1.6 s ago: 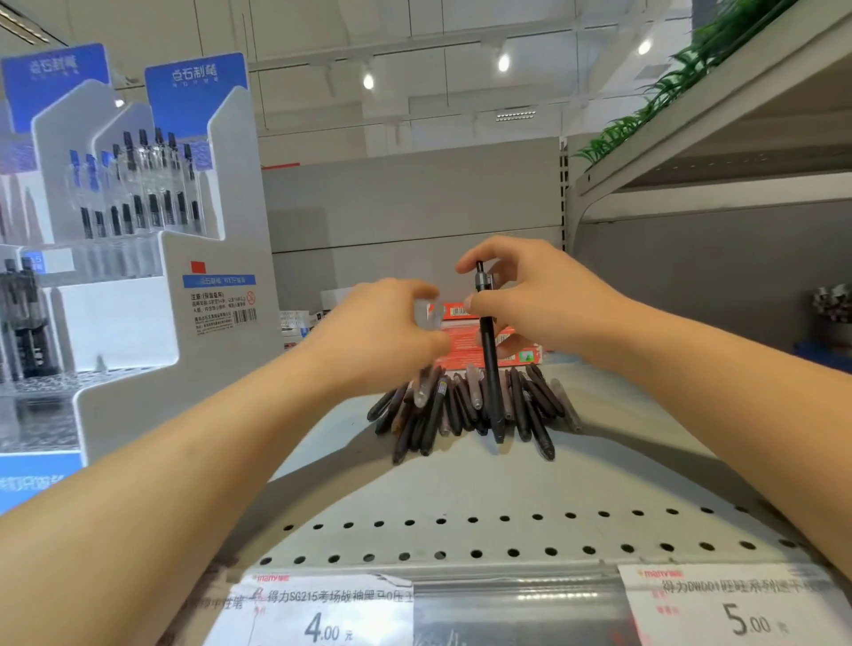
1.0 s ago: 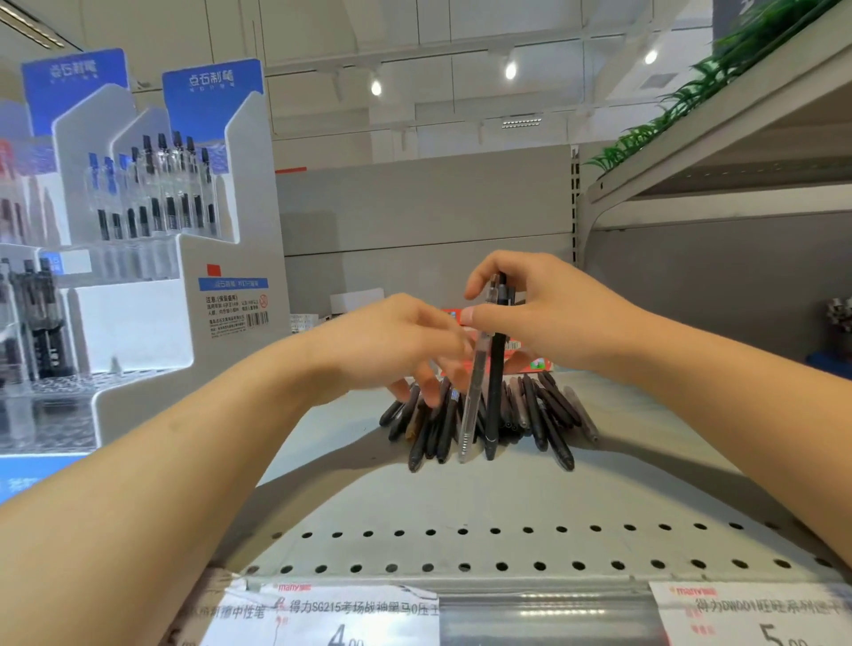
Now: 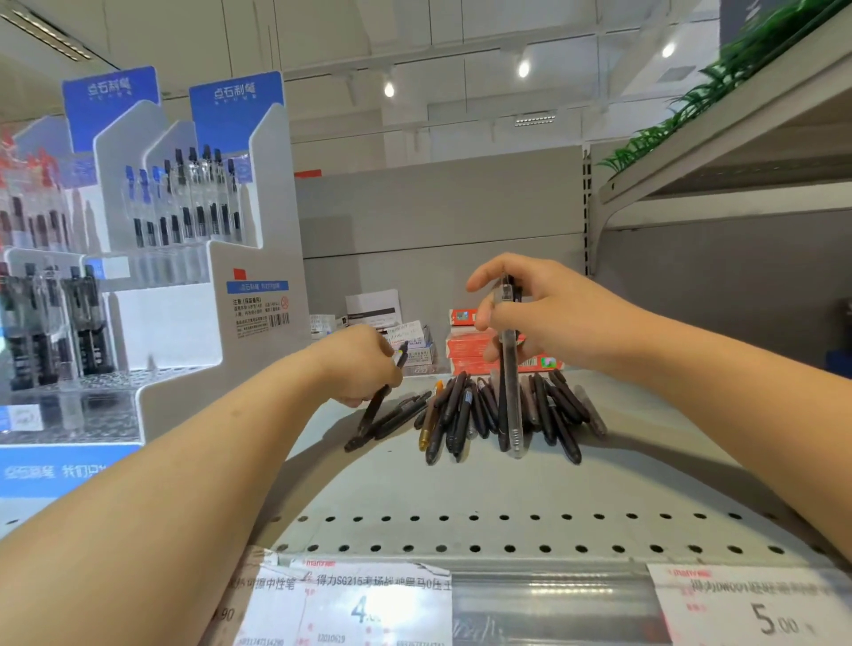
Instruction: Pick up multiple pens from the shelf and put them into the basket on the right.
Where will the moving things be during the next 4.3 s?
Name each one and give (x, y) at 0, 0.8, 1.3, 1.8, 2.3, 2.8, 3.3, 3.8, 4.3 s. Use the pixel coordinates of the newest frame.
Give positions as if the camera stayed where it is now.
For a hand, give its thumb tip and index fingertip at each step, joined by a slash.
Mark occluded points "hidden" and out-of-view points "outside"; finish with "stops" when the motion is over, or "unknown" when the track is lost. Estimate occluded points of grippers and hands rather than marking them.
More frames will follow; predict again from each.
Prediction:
bunch of black, clear and orange pens: (510, 366) (501, 364) (501, 368) (498, 366) (491, 370) (492, 367) (495, 364) (486, 370) (484, 369)
left hand: (398, 375)/(395, 371) (484, 324)/(470, 359) (384, 402)/(382, 394) (462, 343)/(469, 352) (412, 373)/(415, 379) (415, 361)/(409, 322) (461, 370)/(469, 372) (435, 343)/(438, 354) (424, 400)/(412, 414)
right hand: (489, 312)/(464, 293) (475, 312)/(458, 291) (463, 314)/(461, 295) (473, 317)/(440, 274) (462, 313)/(471, 300) (467, 312)/(457, 290) (472, 307)/(457, 254) (458, 311)/(457, 294) (452, 333)/(467, 209)

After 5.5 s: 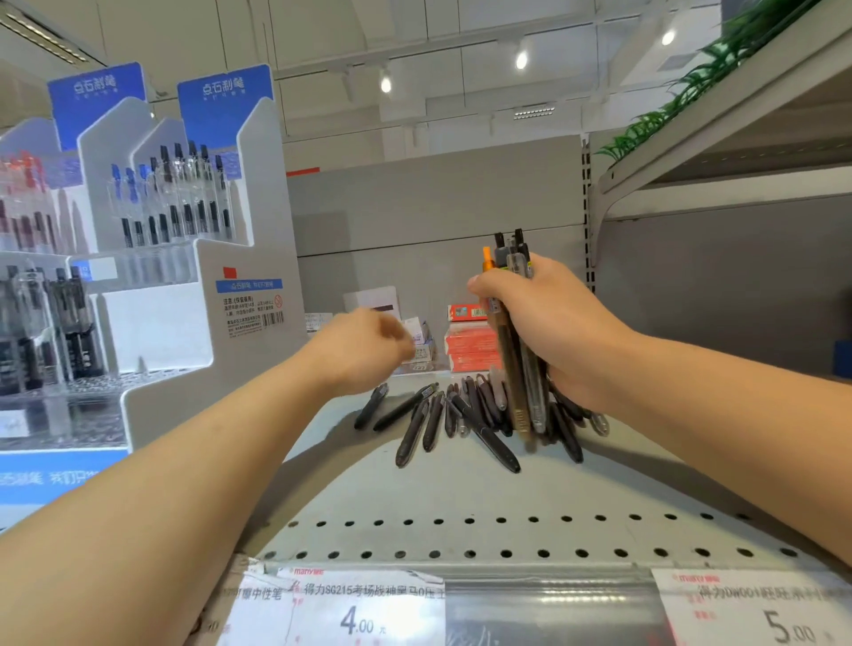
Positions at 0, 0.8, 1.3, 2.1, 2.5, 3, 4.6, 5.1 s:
bunch of black, clear and orange pens: (518, 341) (514, 346) (500, 354) (479, 361) (494, 338) (503, 365) outside (842, 477)
left hand: (412, 344)/(413, 358) (448, 306)/(452, 319) (489, 352)/(482, 351) (398, 385)/(394, 393) (467, 327)/(473, 329) (478, 358)/(483, 377) (827, 468)/(820, 504) unknown
right hand: (470, 274)/(484, 286) (467, 295)/(474, 292) (458, 325)/(468, 318) (447, 334)/(453, 329) (463, 286)/(468, 285) (473, 317)/(483, 302) (818, 452)/(774, 434) (830, 492)/(769, 473)

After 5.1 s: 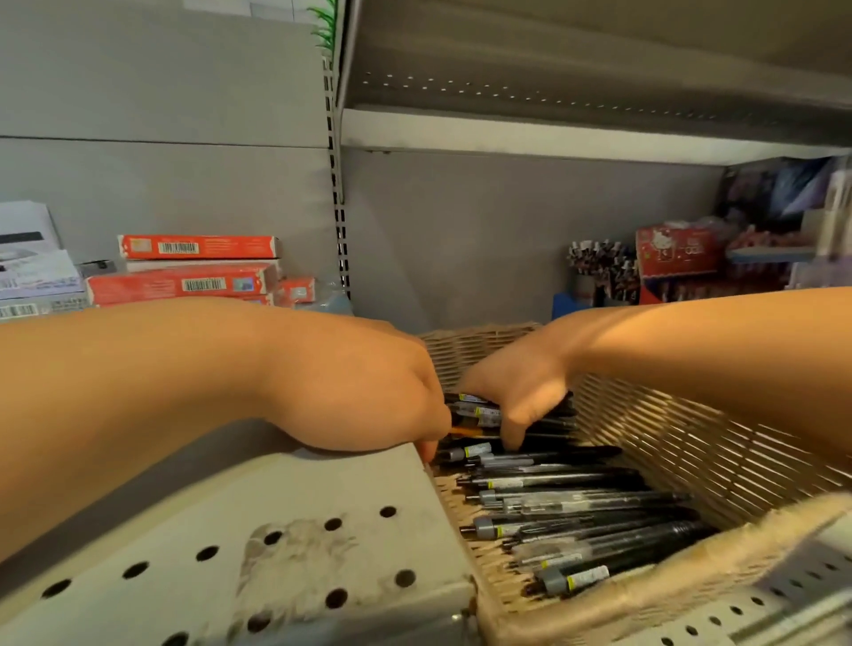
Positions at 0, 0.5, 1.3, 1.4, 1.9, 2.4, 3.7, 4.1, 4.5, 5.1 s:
bunch of black, clear and orange pens: (506, 420) (515, 426) (472, 444) hidden hidden hidden hidden hidden hidden hidden
right hand: (500, 434)/(460, 422) (494, 408)/(437, 404) (107, 304)/(96, 299) outside outside outside outside outside outside outside

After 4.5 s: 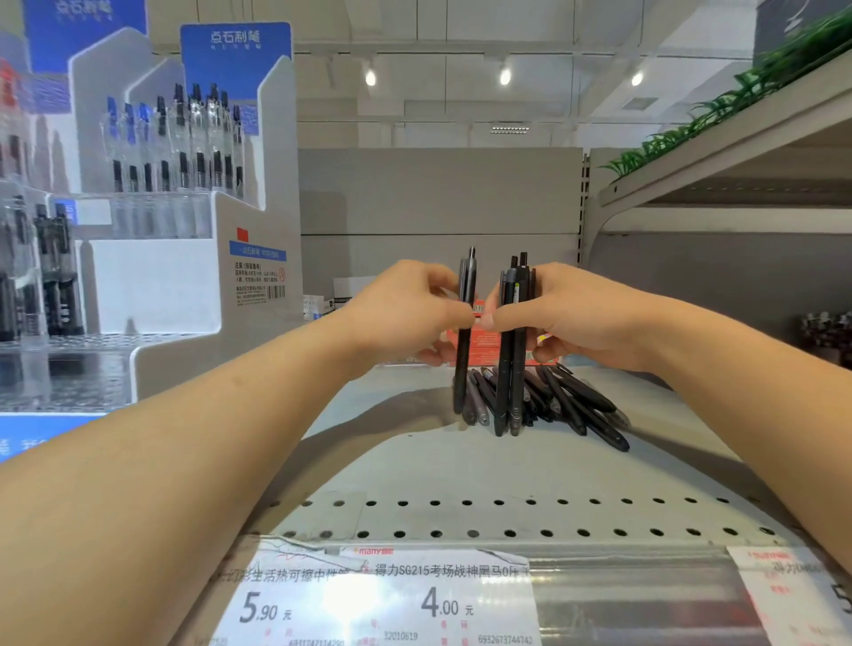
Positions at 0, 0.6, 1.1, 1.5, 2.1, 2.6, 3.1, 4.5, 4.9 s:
bunch of black and clear pens: (513, 345) (503, 345) (513, 344) (517, 344) (508, 344) (519, 344) (512, 345) (515, 347) (534, 343)
left hand: (471, 317)/(469, 307) (484, 280)/(497, 287) (474, 379)/(466, 369) (437, 394)/(421, 397) (473, 350)/(483, 363) (434, 388)/(412, 402) (489, 347)/(488, 344) (489, 347)/(482, 333) (485, 348)/(494, 356)
right hand: (477, 325)/(483, 323) (471, 327)/(474, 331) (480, 332)/(498, 331) (485, 330)/(492, 326) (468, 313)/(471, 318) (481, 321)/(486, 317) (472, 318)/(471, 317) (471, 311)/(471, 314) (493, 317)/(494, 315)

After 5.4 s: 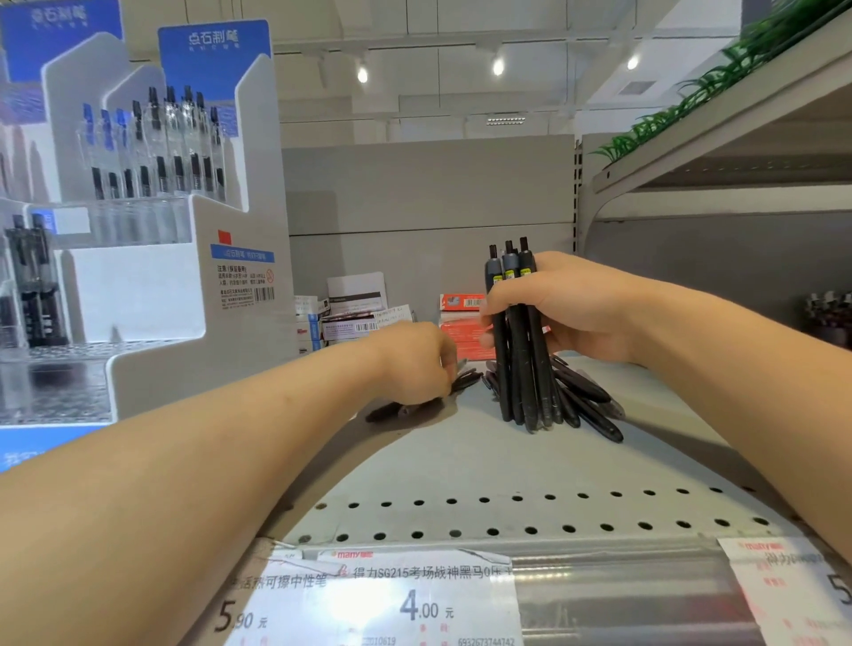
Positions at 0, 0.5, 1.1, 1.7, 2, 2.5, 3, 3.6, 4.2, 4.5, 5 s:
bunch of black and clear pens: (519, 336) (513, 339) (506, 336) (497, 338) (498, 333) (502, 326) outside outside outside outside hidden
bunch of black pens: hidden hidden hidden hidden hidden hidden hidden hidden hidden (442, 396) (454, 358)
left hand: (439, 379)/(448, 381) (444, 307)/(458, 297) (444, 346)/(453, 357) (434, 366)/(424, 366) (452, 282)/(448, 311) (451, 256)/(467, 234) (757, 369)/(725, 346) (833, 449)/(797, 465) (728, 300)/(704, 312) (514, 341)/(488, 346) (463, 339)/(457, 346)
right hand: (475, 308)/(482, 304) (474, 307)/(463, 300) (464, 303)/(475, 296) (456, 330)/(456, 309) (459, 322)/(445, 303) (451, 328)/(444, 310) (760, 308)/(799, 297) outside/(813, 469) (819, 405)/(758, 375) (654, 360)/(630, 345) (464, 279)/(470, 281)

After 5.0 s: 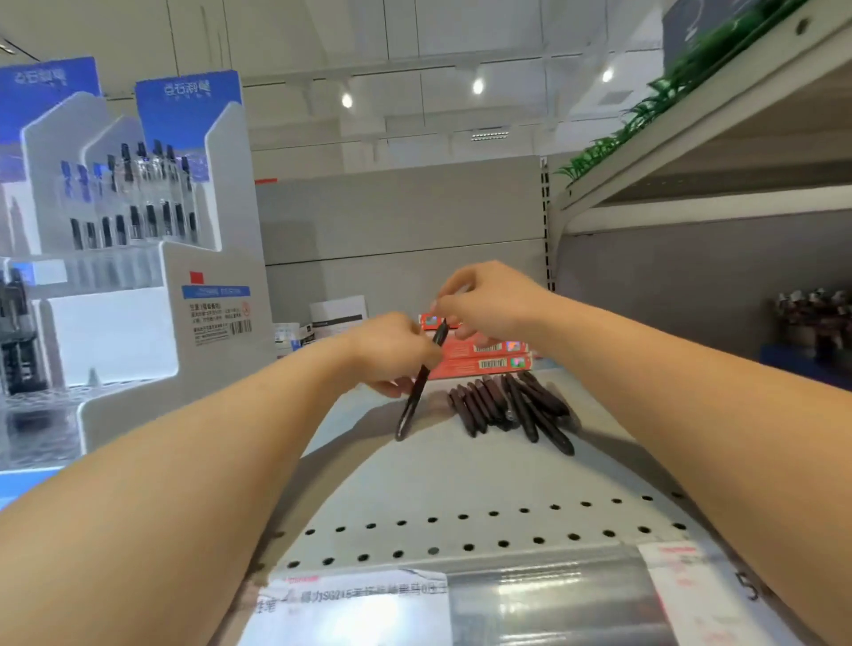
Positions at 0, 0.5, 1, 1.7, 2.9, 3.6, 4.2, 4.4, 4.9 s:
bunch of black pens: (422, 380) (491, 343) (485, 358) (484, 359) (489, 362) (485, 362) (488, 361) (486, 359) (480, 361)
left hand: (432, 361)/(427, 367) (456, 336)/(461, 351) (439, 409)/(431, 394) (466, 363)/(478, 369) (467, 395)/(482, 387) (446, 411)/(439, 404) (441, 367)/(436, 371) (461, 359)/(464, 363) (442, 366)/(459, 367)
right hand: (428, 304)/(436, 304) (454, 289)/(458, 303) (454, 318)/(444, 297) (457, 322)/(456, 329) (446, 314)/(465, 325) (433, 319)/(459, 324) (459, 328)/(461, 314) (450, 319)/(454, 301) (443, 327)/(455, 322)

